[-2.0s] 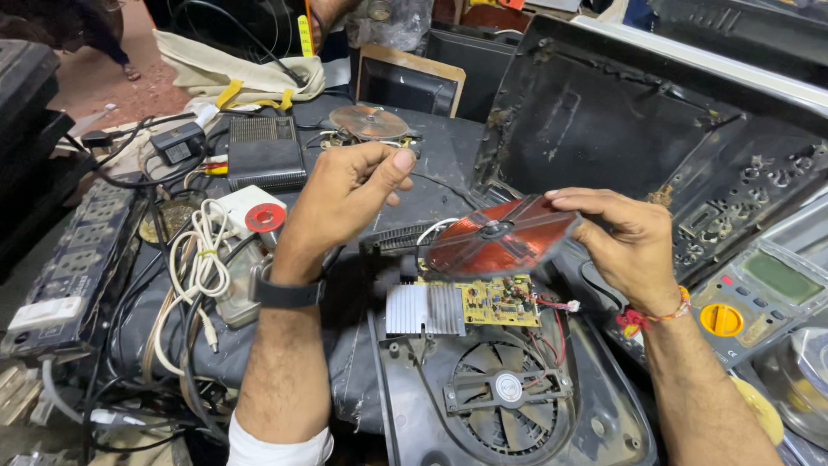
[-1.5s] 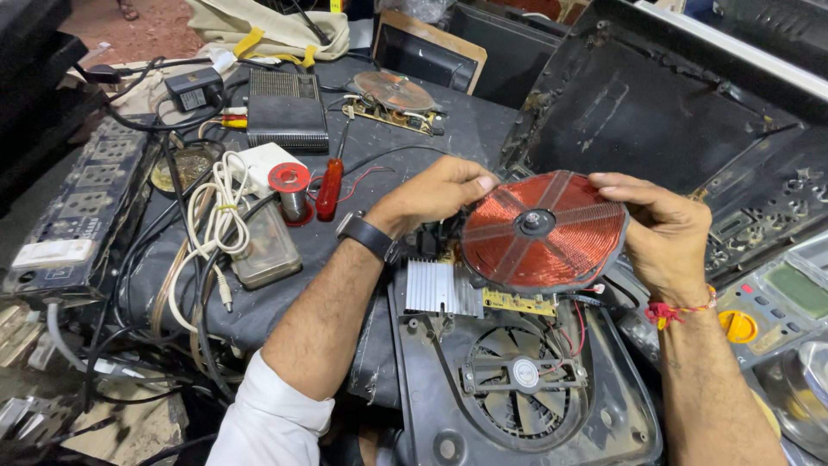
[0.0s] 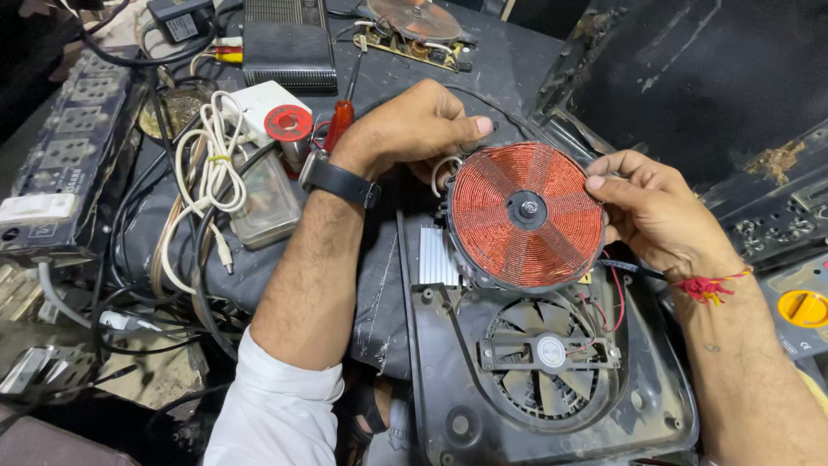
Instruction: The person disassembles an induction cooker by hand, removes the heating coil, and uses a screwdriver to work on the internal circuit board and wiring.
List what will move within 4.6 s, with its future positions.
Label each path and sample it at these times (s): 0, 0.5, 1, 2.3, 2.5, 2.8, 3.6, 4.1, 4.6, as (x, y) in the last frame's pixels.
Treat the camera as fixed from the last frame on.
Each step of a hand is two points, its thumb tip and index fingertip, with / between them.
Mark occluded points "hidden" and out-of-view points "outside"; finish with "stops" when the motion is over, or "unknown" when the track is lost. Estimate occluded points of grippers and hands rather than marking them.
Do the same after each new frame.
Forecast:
round copper induction coil: (525, 214) (506, 221) (498, 215) (506, 226) (506, 226) (506, 226) (506, 226) (506, 226) (511, 267)
black cooker base with fan and circuit board: (537, 324) (537, 324) (537, 324) (537, 324) (544, 313) (539, 316) (472, 371) (513, 374) (513, 374)
left hand: (487, 124)/(454, 151) (480, 145)/(443, 164) (471, 149)/(445, 167) (484, 155)/(456, 151) (434, 162)/(393, 132) (433, 385)/(385, 327) (327, 319)/(340, 277) (396, 301)/(405, 251) (431, 289)/(445, 202)
right hand: (596, 177)/(591, 172) (577, 177)/(568, 183) (583, 151)/(566, 180) (654, 146)/(646, 173) (648, 170)/(649, 200) (629, 196)/(648, 166) (652, 388)/(679, 390) (645, 370)/(645, 349) (615, 272)/(602, 254)

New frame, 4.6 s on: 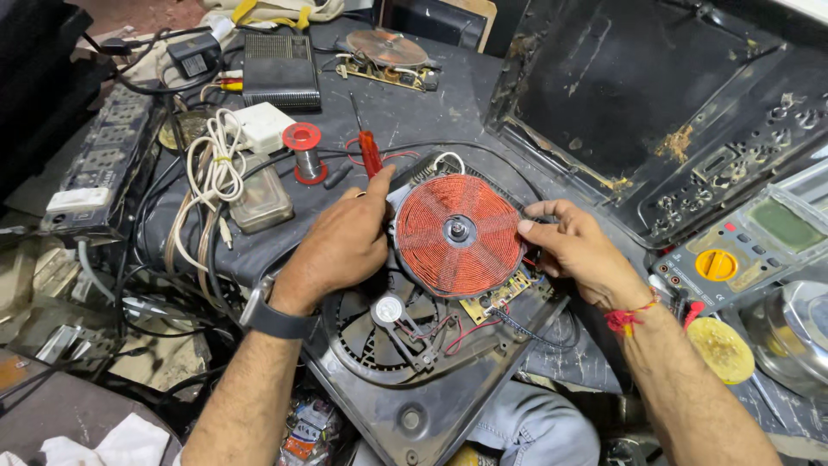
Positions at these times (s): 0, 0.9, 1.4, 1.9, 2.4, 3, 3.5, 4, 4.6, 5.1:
round copper induction coil: (458, 233) (512, 96) (486, 140) (482, 150) stops
left hand: (375, 233)/(385, 170) (448, 90)/(442, 104) (444, 114)/(422, 136) (441, 125)/(420, 147) (429, 265)/(416, 197) (437, 252)/(406, 176) (449, 272)/(424, 187) (443, 265)/(418, 192) (444, 261)/(412, 196) (446, 265)/(404, 194)
right hand: (523, 224)/(523, 215) (634, 88)/(587, 125) (542, 148)/(542, 155) (532, 153)/(530, 164) (526, 301)/(549, 292) (528, 309)/(523, 297) (540, 312)/(539, 303) (579, 290)/(570, 278) (573, 298)/(564, 278) (702, 271)/(708, 265)

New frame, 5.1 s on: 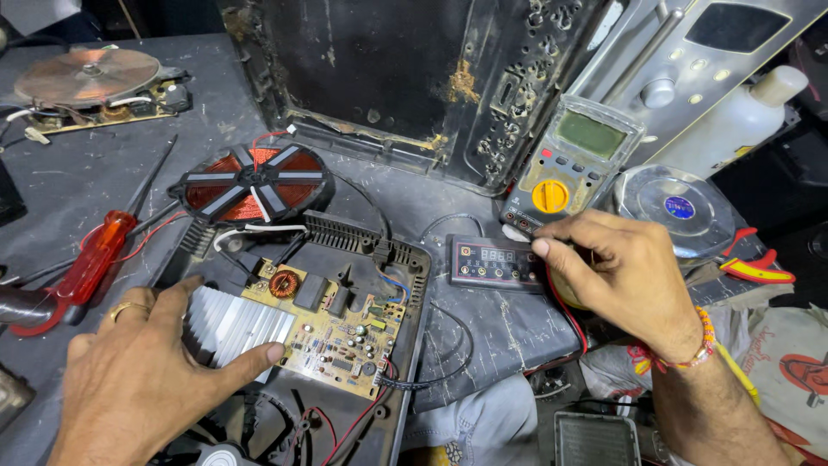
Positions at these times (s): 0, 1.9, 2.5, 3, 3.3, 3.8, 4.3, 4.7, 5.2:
red-handled screwdriver: (106, 243) (106, 243) (164, 237) (236, 230) (260, 194) (538, 87) (522, 122) (517, 137) (511, 198)
left hand: (274, 359)/(182, 287) (186, 163)/(181, 158) (124, 242)/(118, 218) (201, 279)/(166, 255) (141, 268)/(132, 266) (236, 206)/(263, 205) (237, 203)/(264, 192) (226, 194)/(257, 193) (220, 189)/(259, 203)

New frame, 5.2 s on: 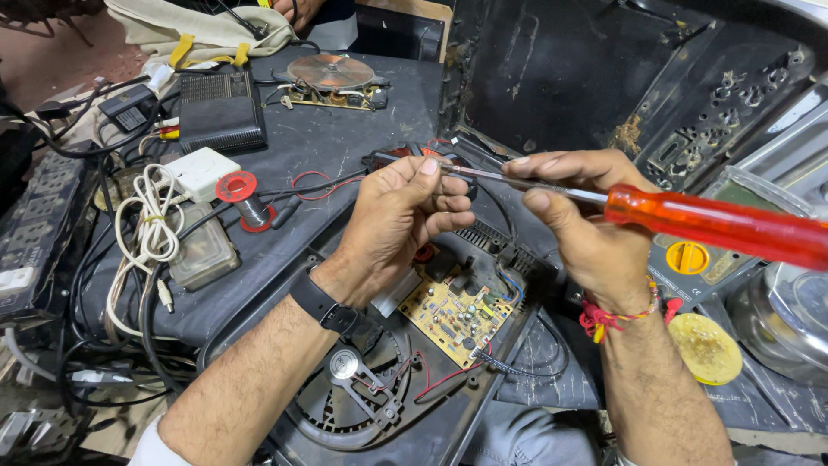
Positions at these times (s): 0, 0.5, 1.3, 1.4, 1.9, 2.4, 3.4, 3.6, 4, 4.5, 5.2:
red-handled screwdriver: (660, 211) (725, 160) (680, 263) (675, 264) (678, 271) (721, 265) (661, 262) (657, 262) (627, 237) (615, 247) (611, 221)
left hand: (431, 159)/(449, 177) (460, 194)/(478, 179) (477, 287)/(499, 274) (474, 287)/(497, 272) (491, 292)/(497, 281) (515, 281)/(502, 264) (511, 272)/(496, 270) (512, 275)/(496, 270) (502, 276)/(493, 270) (499, 275)/(493, 268) (498, 288)/(502, 265)
right hand: (531, 190)/(550, 176) (618, 163)/(616, 159) (598, 282)/(600, 282) (589, 284)/(591, 285) (594, 282)/(595, 286) (653, 263)/(648, 267) (565, 278)/(562, 282) (561, 277)/(558, 281) (540, 276)/(534, 276) (528, 282)/(526, 264) (526, 270)/(531, 262)

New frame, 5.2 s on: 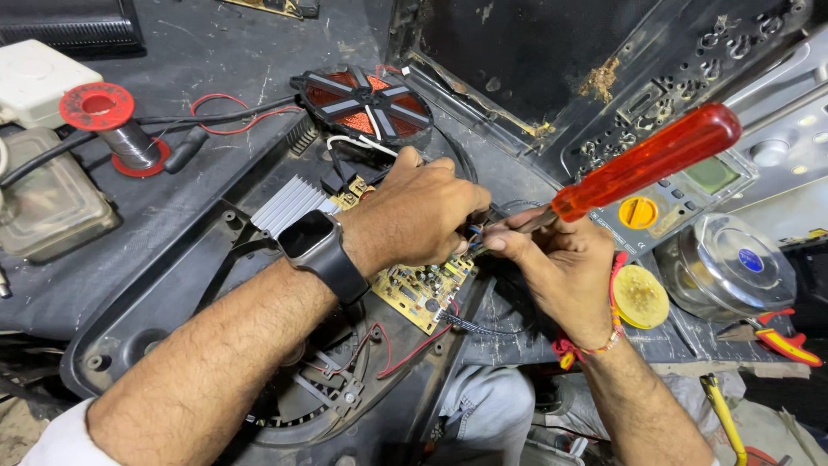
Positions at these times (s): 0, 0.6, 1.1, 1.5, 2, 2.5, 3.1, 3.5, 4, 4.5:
black cooker base with fan and circuit board: (317, 317) (317, 317) (317, 317) (317, 317) (317, 317) (317, 317) (323, 332) (331, 331) (337, 345) (389, 299)
red-handled screwdriver: (608, 181) (608, 184) (648, 135) (653, 132) (659, 129) (666, 126) (565, 210) (503, 154) (451, 109) (451, 109)
left hand: (461, 251)/(467, 224) (462, 253)/(469, 223) (606, 174)/(542, 120) (745, 115)/(760, 96) (653, 150)/(636, 121) (557, 261)/(573, 41) outside/(113, 408) outside/(155, 430) outside outside
right hand: (498, 234)/(504, 224) (505, 245)/(502, 229) (492, 239)/(502, 235) (501, 278)/(506, 257) (488, 264)/(507, 233) (565, 215)/(567, 217) (614, 297)/(619, 264) (555, 222)/(560, 218) (479, 266)/(500, 232) (470, 170)/(486, 156)

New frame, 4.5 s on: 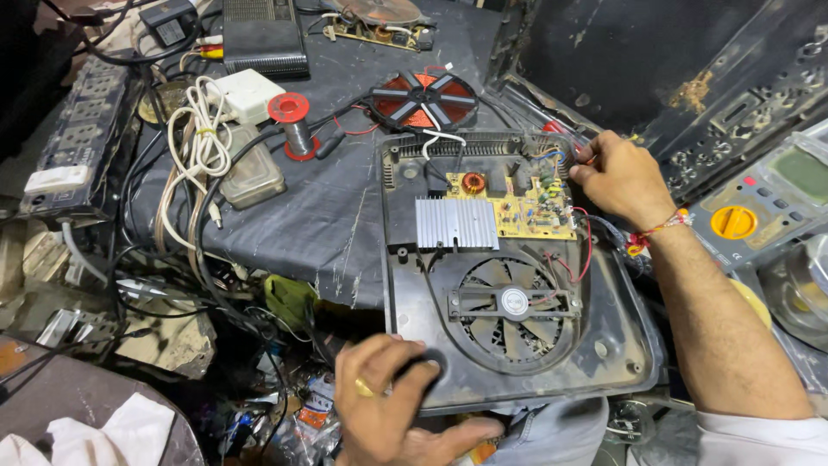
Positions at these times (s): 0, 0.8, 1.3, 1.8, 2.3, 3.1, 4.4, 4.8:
round copper induction coil: (423, 101) (423, 101) (423, 101) (423, 101) (423, 101) (427, 84) (509, 151) (514, 137)
small black cylindrical piece: (330, 145) (404, 114) (522, 127) (521, 126) hidden hidden hidden (342, 154)
left hand: (491, 417)/(425, 367) (400, 129)/(407, 92) (515, 120)/(537, 81) (507, 130)/(490, 123) (342, 149)/(335, 146) (377, 65)/(370, 79) (440, 172)/(437, 157) (432, 171)/(441, 148)
right hand: (574, 173)/(589, 161) (569, 134)/(573, 115) (530, 133)/(529, 117) (544, 133)/(547, 120) (582, 100)/(566, 99) (562, 111)/(558, 133) (610, 118)/(586, 149) (593, 202)/(586, 189)

